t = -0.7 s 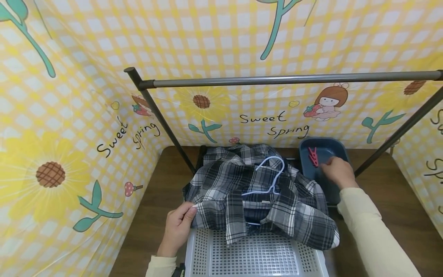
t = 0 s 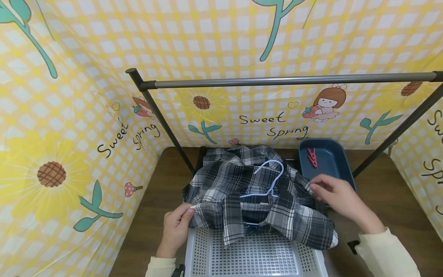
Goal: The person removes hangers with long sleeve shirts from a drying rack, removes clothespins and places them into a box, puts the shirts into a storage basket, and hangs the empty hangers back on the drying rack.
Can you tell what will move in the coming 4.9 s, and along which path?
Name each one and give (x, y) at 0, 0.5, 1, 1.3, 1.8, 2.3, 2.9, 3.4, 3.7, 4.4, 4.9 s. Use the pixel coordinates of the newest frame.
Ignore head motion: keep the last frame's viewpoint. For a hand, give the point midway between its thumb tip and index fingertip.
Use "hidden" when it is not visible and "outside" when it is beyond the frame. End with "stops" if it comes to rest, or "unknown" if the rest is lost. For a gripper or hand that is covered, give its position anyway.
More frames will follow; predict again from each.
light blue wire hanger: (267, 194) (263, 187) (262, 185) (260, 186) (258, 183) (256, 182) (253, 183) (249, 182) (248, 182) (243, 186) (238, 190)
right hand: (301, 185) (300, 205) (306, 205) (306, 203) (308, 201) (305, 199) (303, 201) (300, 201) (298, 201) (294, 202) (290, 204)

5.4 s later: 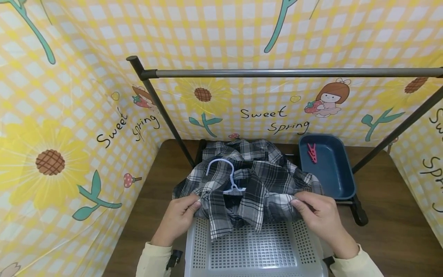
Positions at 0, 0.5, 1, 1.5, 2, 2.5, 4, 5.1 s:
light blue wire hanger: (234, 188) (233, 183) (232, 181) (227, 183) (221, 186) (221, 187) (234, 208) (227, 193)
left hand: (193, 204) (191, 198) (194, 196) (197, 195) (199, 194) (198, 195) (203, 208) (204, 198)
right hand: (285, 201) (282, 198) (280, 199) (274, 202) (270, 202) (269, 205) (302, 169) (294, 165)

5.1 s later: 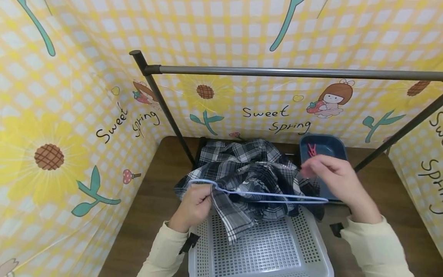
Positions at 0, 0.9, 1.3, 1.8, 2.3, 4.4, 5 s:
light blue wire hanger: (228, 192) (232, 186) (250, 186) (281, 185) (295, 182) hidden (375, 113)
left hand: (205, 196) (213, 190) (210, 193) (209, 190) (210, 189) (208, 184) (206, 189)
right hand: (297, 165) (295, 205) (321, 207) (356, 205) (368, 203) unknown

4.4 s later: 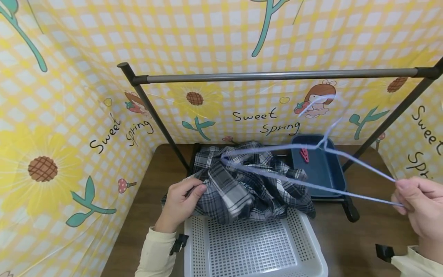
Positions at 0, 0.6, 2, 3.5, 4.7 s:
black and gray plaid shirt: (244, 183) (242, 183) (243, 185) (236, 185) (232, 186)
light blue wire hanger: hidden (353, 111) (342, 123) stops
left hand: (199, 187) (197, 191) (199, 193) (194, 193) (206, 200)

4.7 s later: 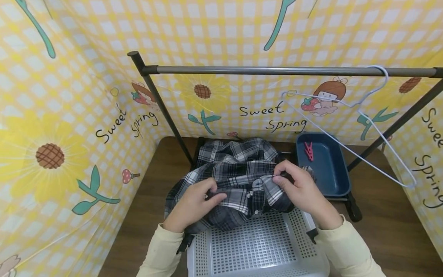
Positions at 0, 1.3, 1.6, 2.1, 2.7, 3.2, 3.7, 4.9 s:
black and gray plaid shirt: (239, 182) (234, 179) (237, 180) (240, 181) (242, 176) (245, 167) (248, 167) (246, 184)
left hand: (212, 195) (208, 192) (219, 190) (212, 182) (203, 184) (194, 163) (190, 159) (242, 182)
right hand: (267, 177) (258, 180) (261, 177) (271, 182) (279, 173) (294, 160) (307, 159) (272, 181)

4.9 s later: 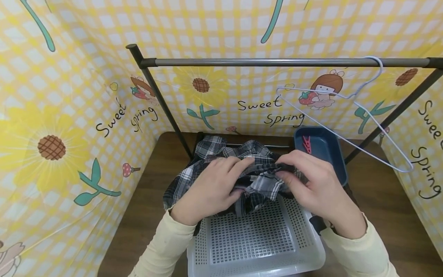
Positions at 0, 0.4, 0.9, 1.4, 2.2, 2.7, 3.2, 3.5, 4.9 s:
black and gray plaid shirt: (242, 174) (242, 174) (243, 175) (241, 174) (244, 173) (244, 172) (248, 165) (245, 168) (264, 161)
left hand: (239, 174) (235, 177) (233, 191) (231, 180) (234, 176) (241, 186) (223, 164) (219, 168) (216, 172)
right hand: (267, 170) (274, 163) (272, 165) (271, 162) (271, 164) (266, 164) (259, 180) (252, 177) unknown

